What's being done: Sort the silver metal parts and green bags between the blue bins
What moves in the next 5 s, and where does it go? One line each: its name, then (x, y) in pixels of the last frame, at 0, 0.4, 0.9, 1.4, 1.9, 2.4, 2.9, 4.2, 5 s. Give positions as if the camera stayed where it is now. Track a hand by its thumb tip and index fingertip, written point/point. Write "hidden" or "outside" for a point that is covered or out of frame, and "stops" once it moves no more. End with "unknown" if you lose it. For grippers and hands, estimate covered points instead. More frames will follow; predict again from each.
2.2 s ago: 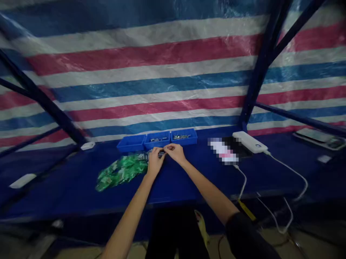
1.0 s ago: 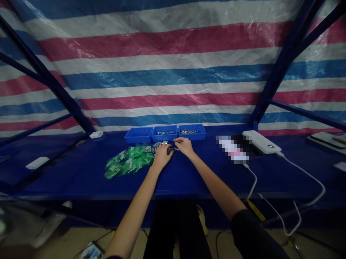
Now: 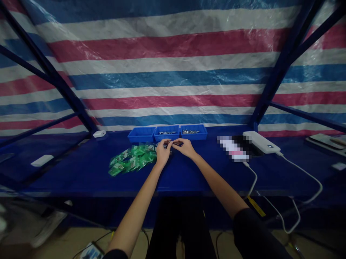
left hand: (171, 142)/(171, 141) (174, 143)/(174, 145) (182, 152)/(180, 151) (175, 145)/(174, 144) (173, 149)/(175, 143) (175, 145)/(175, 144) (172, 142)/(172, 142) (173, 150)/(175, 148) (175, 144)/(175, 146)
right hand: (172, 145)/(171, 143) (175, 138)/(174, 139) (178, 134)/(177, 129) (175, 140)/(174, 143) (175, 141)/(175, 142) (177, 139)/(176, 140) (174, 140)/(171, 139) (175, 149)/(175, 147) (175, 138)/(173, 139)

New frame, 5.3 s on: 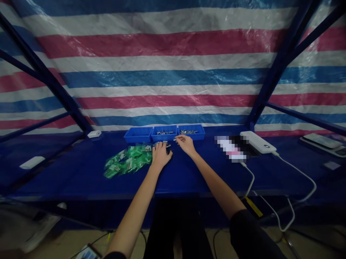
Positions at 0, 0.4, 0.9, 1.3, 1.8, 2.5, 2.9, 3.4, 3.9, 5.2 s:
left hand: (171, 151)/(169, 146) (171, 150)/(170, 149) (169, 141)/(170, 142) (169, 142)/(169, 146) (171, 153)/(173, 150) (169, 141)/(168, 140) (175, 145)/(174, 146) (168, 149)/(169, 145) (169, 145)/(170, 142) (164, 163)/(167, 161)
right hand: (177, 138)/(175, 138) (175, 135)/(173, 130) (170, 140)/(166, 142) (170, 140)/(169, 140) (175, 134)/(174, 129) (170, 141)/(167, 140) (172, 138)/(172, 142) (176, 133)/(174, 129) (171, 145)/(169, 143) (164, 145)/(164, 141)

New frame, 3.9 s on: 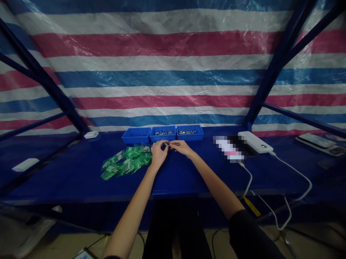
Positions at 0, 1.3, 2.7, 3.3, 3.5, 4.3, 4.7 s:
left hand: (167, 146)/(168, 142) (163, 164)/(165, 162) (157, 158)/(160, 161) (156, 158)/(162, 163) (159, 158)/(164, 162) (160, 160)/(161, 160) (166, 164)/(167, 159)
right hand: (169, 146)/(167, 144) (163, 146)/(163, 142) (160, 156)/(158, 148) (156, 156)/(155, 156) (157, 152)/(157, 154) (162, 157)/(159, 150) (164, 153)/(161, 152)

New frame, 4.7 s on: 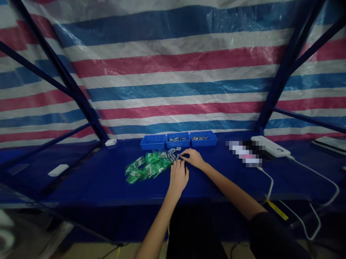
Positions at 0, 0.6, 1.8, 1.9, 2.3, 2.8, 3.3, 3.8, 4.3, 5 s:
small silver metal part: (178, 156) (190, 143) hidden hidden hidden hidden hidden hidden hidden hidden
small silver metal part: hidden hidden hidden hidden hidden (184, 147) (181, 147) (183, 145) (181, 140) hidden
left hand: (185, 167)/(186, 162) (186, 150)/(186, 148) (183, 146)/(183, 149) (184, 148)/(184, 151) (189, 156)/(188, 155) (184, 149)/(184, 146) (182, 146)/(181, 144) (183, 146)/(182, 144) (177, 145)/(178, 143) (179, 146)/(179, 145)
right hand: (182, 157)/(179, 156) (191, 145)/(188, 143) (185, 146)/(184, 145) (186, 145)/(185, 146) (189, 142)/(188, 140) (185, 148)/(184, 147) (184, 149)/(183, 147) (185, 146)/(184, 146) (187, 145)/(185, 138) (187, 156)/(184, 153)

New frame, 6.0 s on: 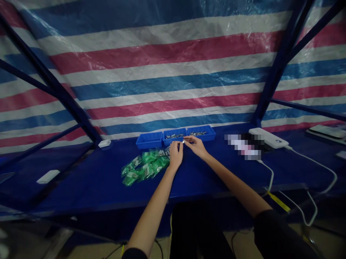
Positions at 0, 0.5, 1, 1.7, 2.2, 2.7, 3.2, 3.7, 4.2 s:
small silver metal part: hidden (181, 144) (183, 142) (187, 139) (187, 141) hidden hidden hidden hidden
left hand: (182, 143)/(183, 145) (181, 143)/(181, 145) (182, 144)/(184, 147) (183, 149)/(181, 144) (183, 150)/(182, 149) (183, 145)/(183, 145) (181, 144)/(181, 146) (180, 150)/(180, 146) (182, 150)/(181, 148)

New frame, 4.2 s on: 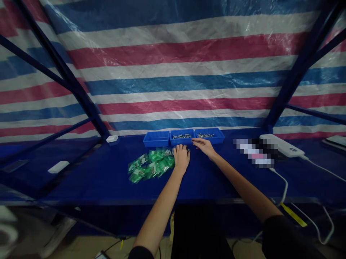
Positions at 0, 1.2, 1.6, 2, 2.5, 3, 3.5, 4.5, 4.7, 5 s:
small silver metal part: hidden (189, 144) (195, 140) (196, 141) hidden hidden hidden hidden hidden hidden
left hand: (189, 151)/(188, 148) (188, 144)/(187, 145) (185, 149)/(183, 148) (191, 152)/(190, 148) (191, 150)/(192, 149) (188, 144)/(188, 143) (192, 146)/(192, 144) (194, 158)/(193, 152) (193, 160)/(191, 156) (191, 159)/(190, 157)
right hand: (193, 142)/(191, 140) (190, 145)/(187, 143) (196, 138)/(194, 140) (195, 139)/(195, 142) (192, 143)/(191, 140) (190, 145)/(188, 144) (193, 144)/(190, 144) (194, 155)/(193, 153) stops

